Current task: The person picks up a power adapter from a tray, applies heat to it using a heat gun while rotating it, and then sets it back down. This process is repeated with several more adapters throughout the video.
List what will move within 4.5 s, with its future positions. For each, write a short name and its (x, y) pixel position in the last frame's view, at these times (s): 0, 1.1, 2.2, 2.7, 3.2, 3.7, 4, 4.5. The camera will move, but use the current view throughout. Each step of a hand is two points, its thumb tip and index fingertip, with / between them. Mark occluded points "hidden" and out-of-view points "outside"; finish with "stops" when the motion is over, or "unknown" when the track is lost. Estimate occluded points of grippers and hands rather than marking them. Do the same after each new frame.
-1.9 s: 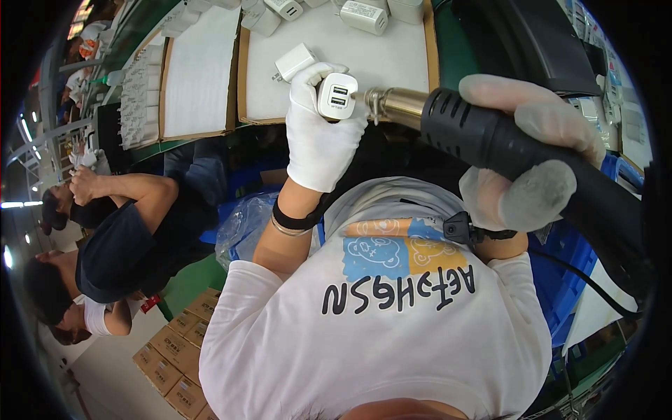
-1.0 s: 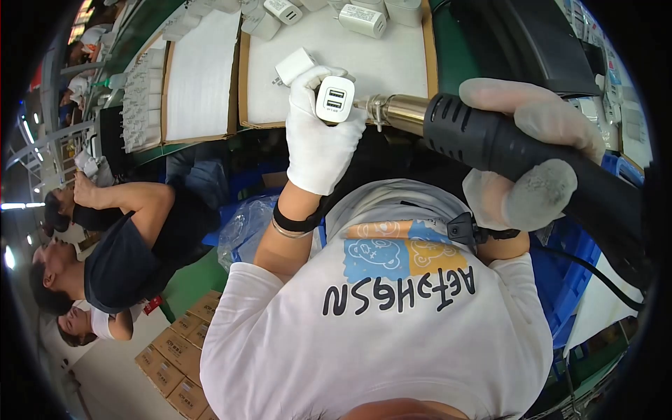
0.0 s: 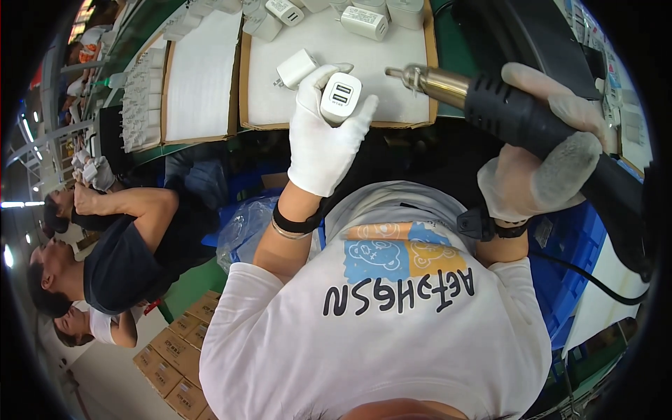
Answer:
black heat gun with metal nozzle: hidden (488, 161) (509, 146) (545, 142) (503, 172) (570, 131) (628, 140) (563, 82)
white dual-USB power adapter: (340, 97) (341, 93) (334, 101) (326, 90) (344, 89) (325, 87) (318, 94) (333, 76)
left hand: (374, 107)/(343, 70) (366, 108)/(339, 69) (290, 81)/(358, 75) (336, 84)/(320, 60) (370, 102)/(312, 56) (325, 88)/(321, 70) (280, 83)/(329, 84) (300, 74)/(350, 61)

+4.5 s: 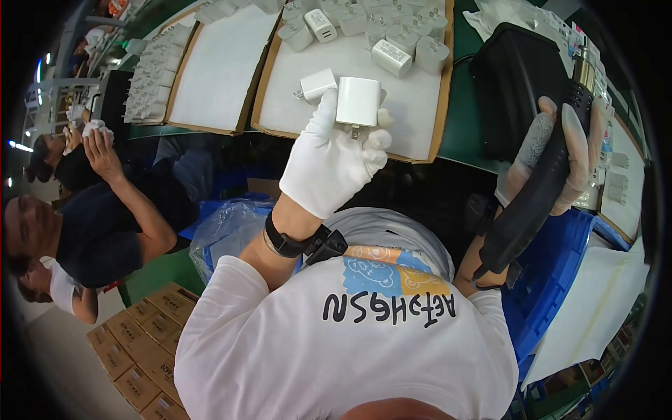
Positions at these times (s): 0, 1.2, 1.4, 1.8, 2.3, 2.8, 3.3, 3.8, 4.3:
white dual-USB power adapter: (358, 102) (258, 58) (225, 37) (231, 23) (258, 58) (236, 9) hidden hidden hidden
white dual-USB power adapter: (318, 85) (318, 85) (318, 85) (318, 85) (318, 85) (318, 85) (318, 85) (336, 83) (380, 111)
left hand: (330, 93)/(377, 93) (276, 85)/(262, 42) (237, 53)/(222, 25) (244, 38)/(231, 12) (256, 91)/(272, 37) (235, 16)/(236, 0) (257, 7)/outside (350, 107)/(333, 66) (387, 134)/(383, 90)
right hand: (534, 122)/(575, 117) (539, 143)/(579, 118) (536, 143)/(578, 116) (535, 151)/(577, 119) (538, 147)/(574, 113) (544, 164)/(580, 128) (530, 150)/(574, 127) (533, 154)/(578, 128) (528, 149)/(574, 127)

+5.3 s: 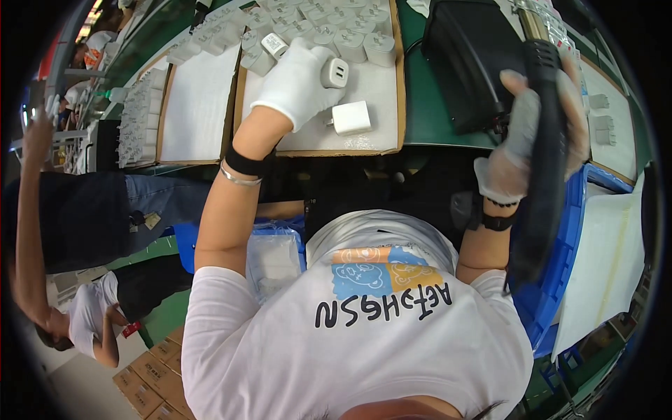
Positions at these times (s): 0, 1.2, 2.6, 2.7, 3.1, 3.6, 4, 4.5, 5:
black heat gun with metal nozzle: (548, 118) (469, 193) (445, 169) (446, 167) (457, 179) (419, 148) (383, 139) (401, 118) (452, 129)
white dual-USB power adapter: (335, 73) (321, 152) (318, 155) (318, 155) (315, 154) (306, 151) (289, 144) (298, 141) (300, 141)
left hand: (334, 87)/(328, 62) (346, 172)/(324, 134) (342, 175)/(322, 137) (340, 175)/(321, 138) (337, 173)/(317, 138) (327, 168)/(309, 134) (311, 162)/(289, 129) (322, 158)/(300, 126) (333, 156)/(301, 122)
right hand: (527, 101)/(563, 89) (507, 218)/(502, 154) (460, 167)/(459, 127) (456, 167)/(455, 127) (448, 176)/(442, 153) (419, 138)/(425, 115) (376, 140)/(394, 109) (414, 109)/(413, 93) (487, 126)/(456, 100)

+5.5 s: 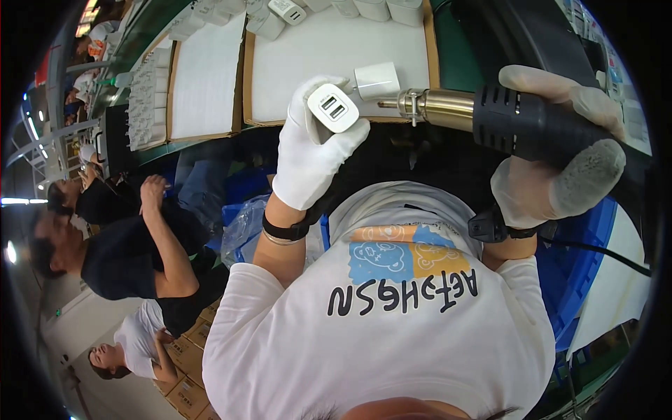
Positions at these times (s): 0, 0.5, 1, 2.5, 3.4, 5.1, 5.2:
black heat gun with metal nozzle: (544, 128) (547, 117) (539, 131) (504, 167) (625, 108) (566, 74) (568, 77)
white dual-USB power adapter: (333, 108) (342, 119) (346, 131) (331, 109) (291, 87) hidden hidden
left hand: (369, 128)/(339, 82) (366, 141)/(354, 98) (364, 150)/(362, 113) (359, 108)/(335, 87) (330, 87)/(288, 60) (367, 99)/(373, 58) (369, 100)/(374, 58)
right hand: (609, 181)/(566, 82) (607, 162)/(556, 70) (605, 172)/(554, 78) (578, 180)/(546, 102) unknown

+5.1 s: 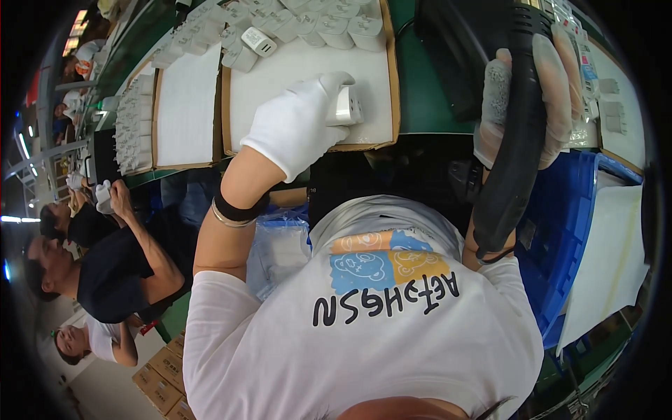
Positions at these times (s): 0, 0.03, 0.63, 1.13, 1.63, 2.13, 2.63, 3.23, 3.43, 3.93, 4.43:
black heat gun with metal nozzle: (526, 89) (528, 92) (533, 85) (583, 128) (372, 120) (342, 117) (368, 113) (395, 102) (407, 102) (356, 100) (326, 107)
white dual-USB power adapter: (345, 106) (346, 106) (331, 110) (324, 109) (333, 116) (309, 115) (233, 102) (155, 108) (138, 111) (154, 112) (159, 110)
white dual-USB power adapter: hidden hidden (297, 125) (290, 126) (305, 132) (281, 130) (212, 127) (148, 129) (135, 129) (151, 126) (153, 125)
left hand: (338, 127)/(342, 86) (339, 127)/(343, 86) (355, 137)/(310, 87) (350, 140)/(302, 89) (351, 143)/(305, 95) (328, 138)/(282, 92) (258, 119)/(208, 91) (178, 110)/(143, 103) (158, 107)/(132, 108) (170, 108)/(156, 104) (171, 111)/(156, 107)
right hand: (490, 74)/(546, 55) (491, 78)/(547, 57) (497, 50)/(550, 42) (543, 164)/(600, 114) (358, 145)/(338, 117) (320, 150)/(309, 103) (329, 136)/(326, 93) (357, 127)/(365, 99) (363, 128)/(375, 96) (335, 137)/(333, 98) (315, 148)/(312, 96)

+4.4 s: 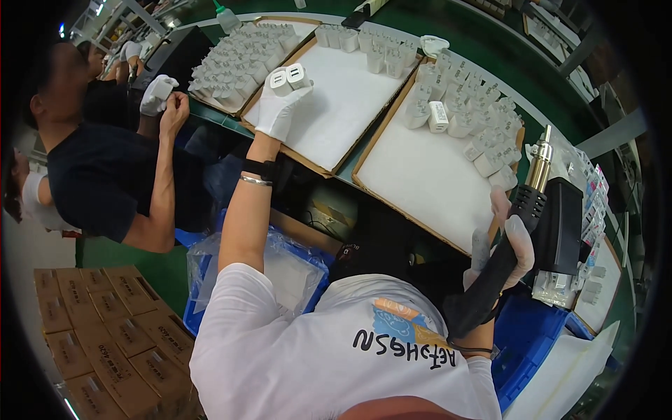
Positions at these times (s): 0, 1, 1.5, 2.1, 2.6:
black heat gun with metal nozzle: (514, 233) (517, 230) (519, 228) (525, 234) (529, 236)
left hand: (308, 88)/(295, 70) (305, 90)/(280, 70) (300, 90)/(273, 70) (296, 87)/(287, 71) (288, 85)/(286, 71)

